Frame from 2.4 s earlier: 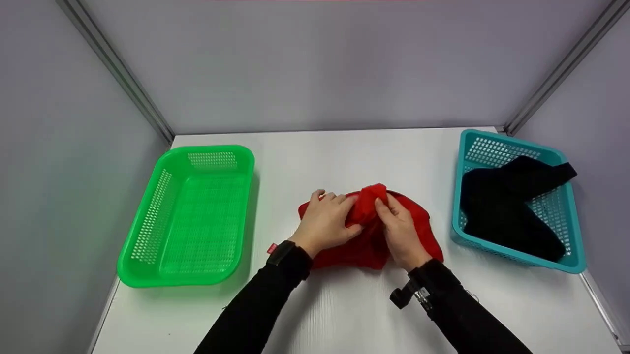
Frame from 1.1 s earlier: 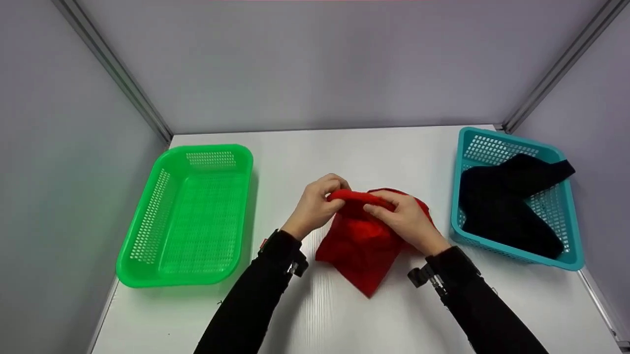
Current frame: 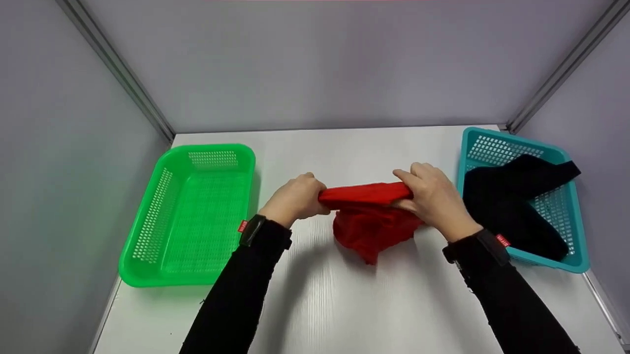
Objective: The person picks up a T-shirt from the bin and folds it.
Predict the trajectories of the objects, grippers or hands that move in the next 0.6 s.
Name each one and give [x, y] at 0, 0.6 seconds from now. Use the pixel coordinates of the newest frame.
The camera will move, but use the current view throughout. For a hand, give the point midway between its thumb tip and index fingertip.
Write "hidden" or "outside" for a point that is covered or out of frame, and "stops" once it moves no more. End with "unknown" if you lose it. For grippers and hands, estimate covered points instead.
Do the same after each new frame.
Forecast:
red T-shirt: [372, 216] [370, 192]
left hand: [324, 206] [315, 166]
right hand: [395, 186] [423, 167]

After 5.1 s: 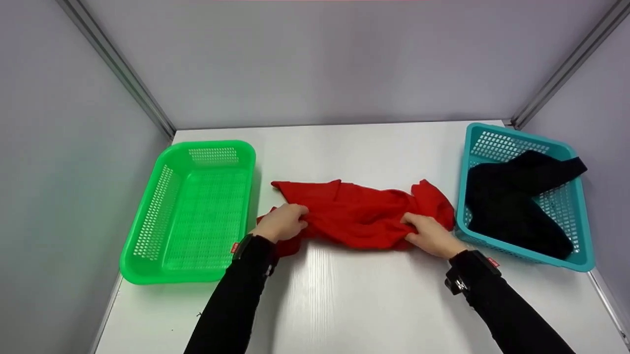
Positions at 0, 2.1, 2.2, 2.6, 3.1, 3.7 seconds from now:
red T-shirt: [359, 214] [359, 238] [355, 231] [360, 229] [363, 214] hidden
right hand: [401, 231] [389, 200] [398, 181] [394, 182] [413, 178] unknown

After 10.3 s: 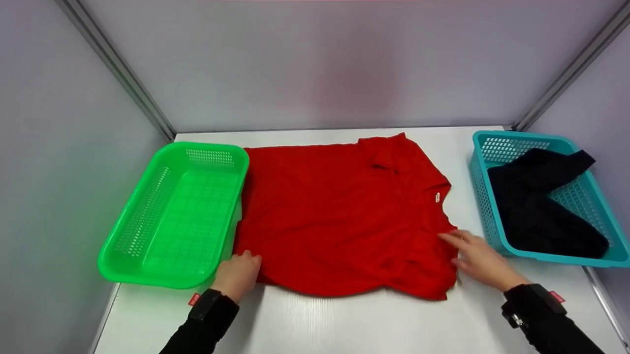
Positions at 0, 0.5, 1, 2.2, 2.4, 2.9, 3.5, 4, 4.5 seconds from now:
red T-shirt: [340, 216] [342, 216] [344, 213] [346, 207] [346, 206] [346, 209] [348, 208] [352, 207] [352, 219]
left hand: [248, 270] [252, 272] [249, 281] [251, 254] [252, 251] [256, 254] [253, 243] [246, 247] [249, 250]

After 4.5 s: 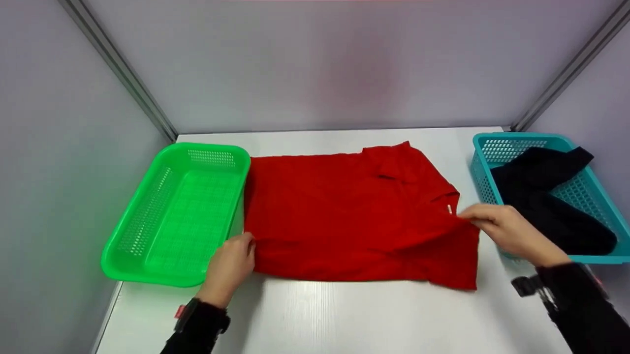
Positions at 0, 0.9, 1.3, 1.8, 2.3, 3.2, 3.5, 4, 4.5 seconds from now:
red T-shirt: [352, 216] [348, 213] [349, 220] [349, 228] [355, 243] [358, 249] stops
left hand: [250, 248] [262, 238] [280, 257] [281, 244] [281, 249] [262, 214] [266, 211] [267, 201] [265, 201]
right hand: [464, 219] [434, 217] [441, 253] [415, 226] [417, 219] [424, 206] [429, 195] [434, 179] [438, 184]

